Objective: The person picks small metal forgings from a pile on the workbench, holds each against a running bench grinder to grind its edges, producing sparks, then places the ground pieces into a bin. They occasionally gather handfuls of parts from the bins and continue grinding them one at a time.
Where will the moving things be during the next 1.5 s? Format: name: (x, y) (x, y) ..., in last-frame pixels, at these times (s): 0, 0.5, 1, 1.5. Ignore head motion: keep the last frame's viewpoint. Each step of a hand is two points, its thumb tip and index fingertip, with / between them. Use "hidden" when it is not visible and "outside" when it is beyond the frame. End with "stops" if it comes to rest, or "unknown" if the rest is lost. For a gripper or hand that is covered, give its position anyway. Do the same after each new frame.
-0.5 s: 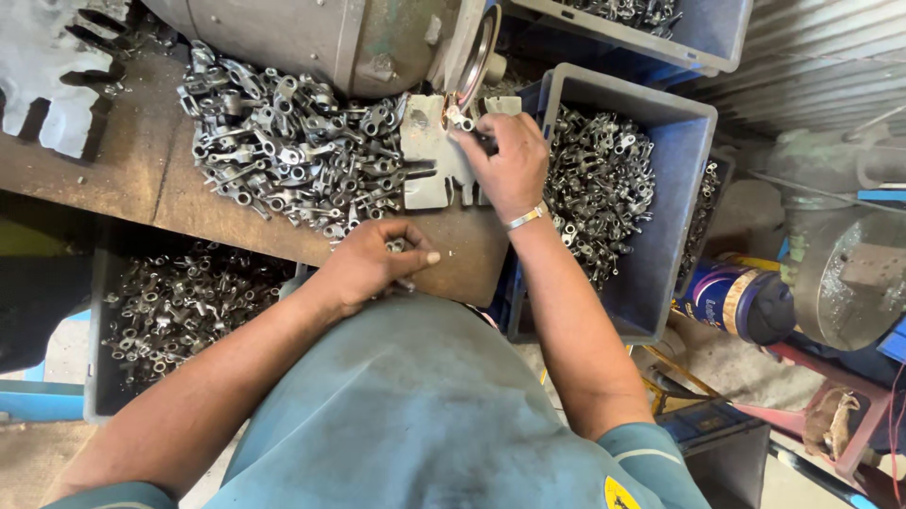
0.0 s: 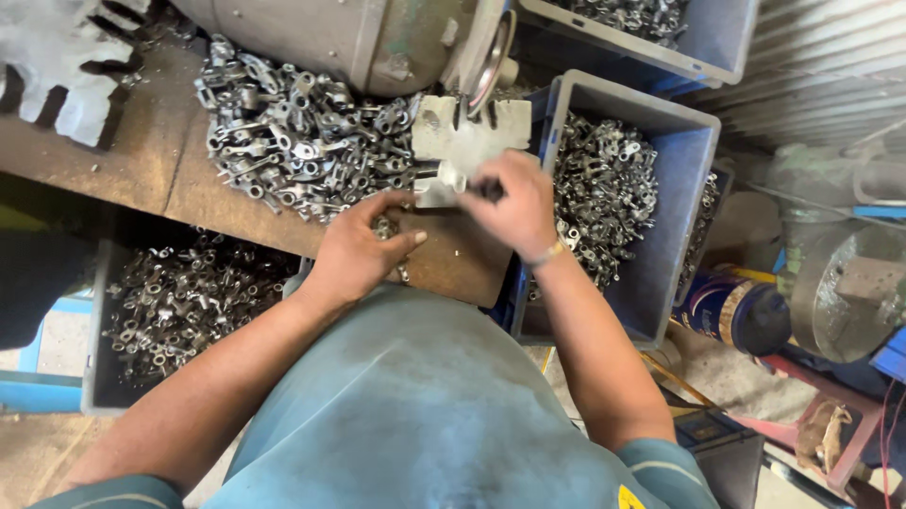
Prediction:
small metal rocker-arm forging: (457, 178) (438, 266) (413, 256) (402, 257)
small bunch of metal forgings: (385, 228) (393, 259) (367, 253) (337, 226)
left hand: (422, 238)/(420, 211) (422, 282)/(425, 258) (401, 265)/(402, 254) (372, 230)/(370, 213)
right hand: (453, 190)/(480, 180) (443, 282)/(462, 256) (424, 262)/(439, 239) (402, 204)/(397, 171)

